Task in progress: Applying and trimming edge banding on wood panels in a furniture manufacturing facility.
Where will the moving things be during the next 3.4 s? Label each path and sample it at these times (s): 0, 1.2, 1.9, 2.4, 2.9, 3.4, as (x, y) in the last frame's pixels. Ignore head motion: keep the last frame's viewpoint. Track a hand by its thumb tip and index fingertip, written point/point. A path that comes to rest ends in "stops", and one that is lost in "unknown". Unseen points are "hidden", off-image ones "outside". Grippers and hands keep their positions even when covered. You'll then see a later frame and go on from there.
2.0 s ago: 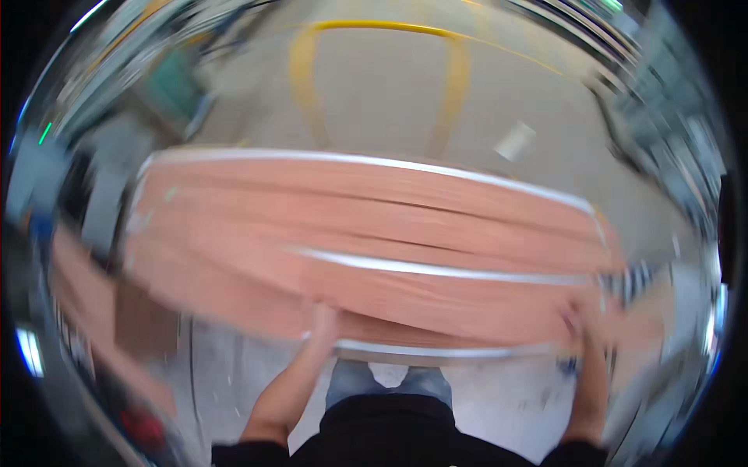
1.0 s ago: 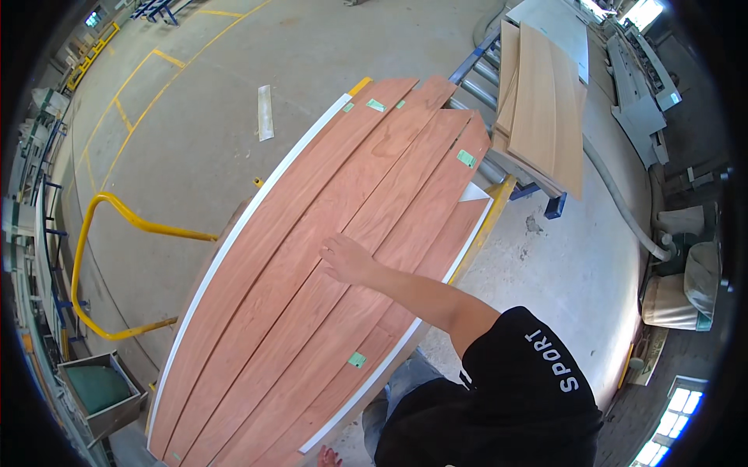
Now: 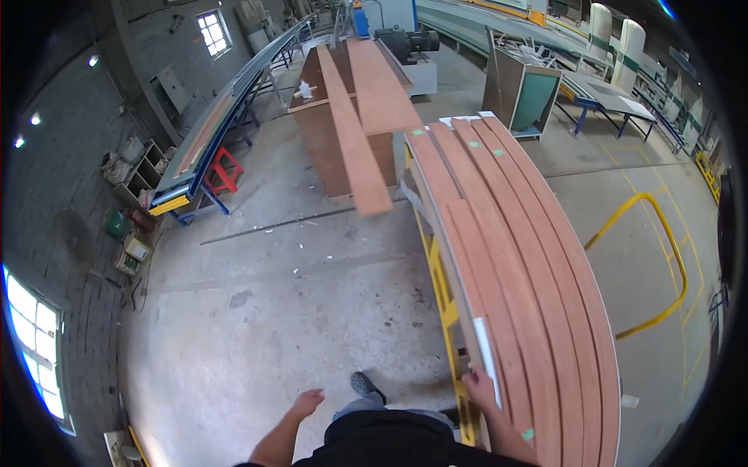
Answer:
wide reddish wood panel: (376, 82) (376, 82) (382, 89) (385, 99) (377, 96) (375, 96)
long narrow wood strip with notched end: (345, 117) (322, 95) (338, 104) stops
left hand: (325, 399)/(325, 392) (254, 264)/(258, 270) (317, 136)/(323, 137) (368, 108)/(375, 118) (376, 132)/(387, 142) (363, 143)/(376, 150)
right hand: (466, 378)/(472, 368) (363, 172)/(376, 183) (406, 147)/(409, 151) (430, 214)/(439, 221) (464, 199)/(485, 198) (427, 137)/(425, 152)

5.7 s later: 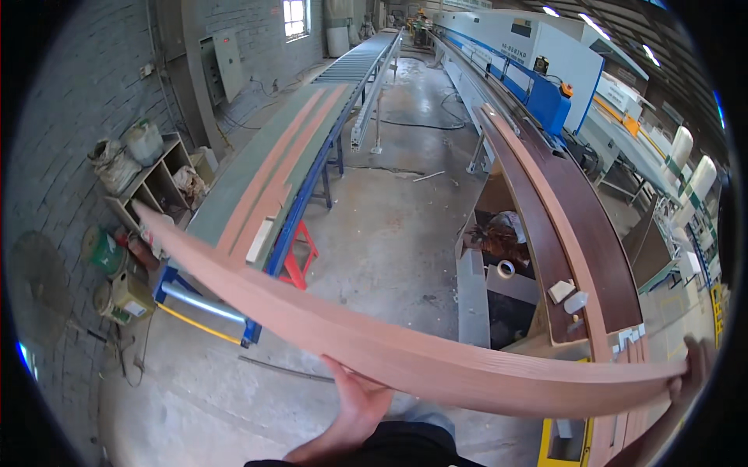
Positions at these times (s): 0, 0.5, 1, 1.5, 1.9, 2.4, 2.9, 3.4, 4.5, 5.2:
wide reddish wood panel: (397, 358) (368, 135) (330, 100) (295, 117) (285, 129) (293, 191) (283, 162) (282, 130) hidden hidden
left hand: (321, 356)/(368, 333) (282, 221)/(304, 204) (246, 235)/(254, 229) (246, 242)/(249, 236) (263, 229)/(269, 227) (296, 174)/(304, 176) (298, 196)/(286, 201) (289, 220)/(284, 217) (437, 209)/(439, 209) (530, 219)/(535, 220)

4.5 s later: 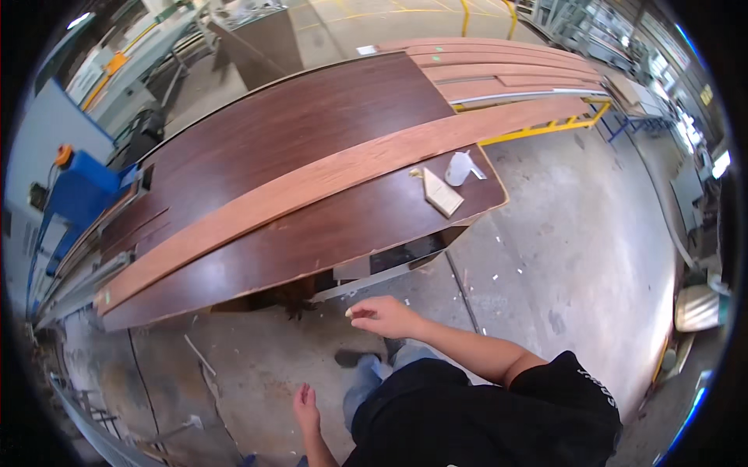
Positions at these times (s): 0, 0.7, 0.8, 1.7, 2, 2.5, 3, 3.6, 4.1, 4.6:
long narrow wood strip with notched end: (333, 174) (333, 174) (333, 174) (333, 174) (333, 174) (249, 231) (178, 263) (143, 277) (127, 294) (127, 294)
small translucent plastic bottle: (458, 169) (459, 163) (460, 160) (122, 175) (125, 170) (113, 183) stops
beige masking tape: hidden (102, 302) (102, 302) (102, 302) (102, 302) (102, 302) (102, 302) (102, 302) (101, 318) (106, 315)
left hand: (312, 391)/(303, 384) (303, 258)/(301, 248) (311, 257)/(310, 246) (157, 287)/(149, 281) (158, 284)/(150, 276) (152, 285)/(147, 280) (106, 295)/(105, 296) (111, 298)/(108, 297) (108, 310)/(107, 311) (88, 335)/(88, 338)
right hand: (355, 324)/(352, 314) (460, 182)/(477, 159) (461, 170)/(478, 151) (124, 180)/(125, 155) (126, 178)/(128, 157) (151, 263)/(143, 250) (129, 289)/(122, 274) (116, 312)/(105, 290) (118, 324)/(107, 303) (120, 325)/(109, 302)

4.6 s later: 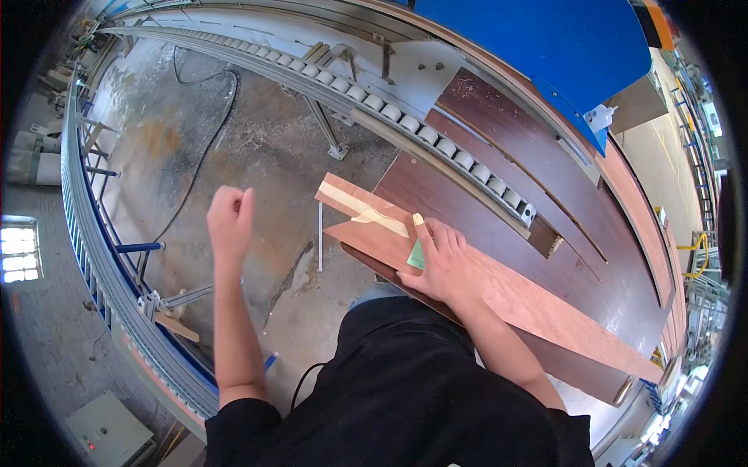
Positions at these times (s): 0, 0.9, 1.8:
beige masking tape: (363, 210) (343, 197) (334, 199)
left hand: (256, 195)/(252, 199) (383, 225)/(395, 215) (309, 186)/(311, 185)

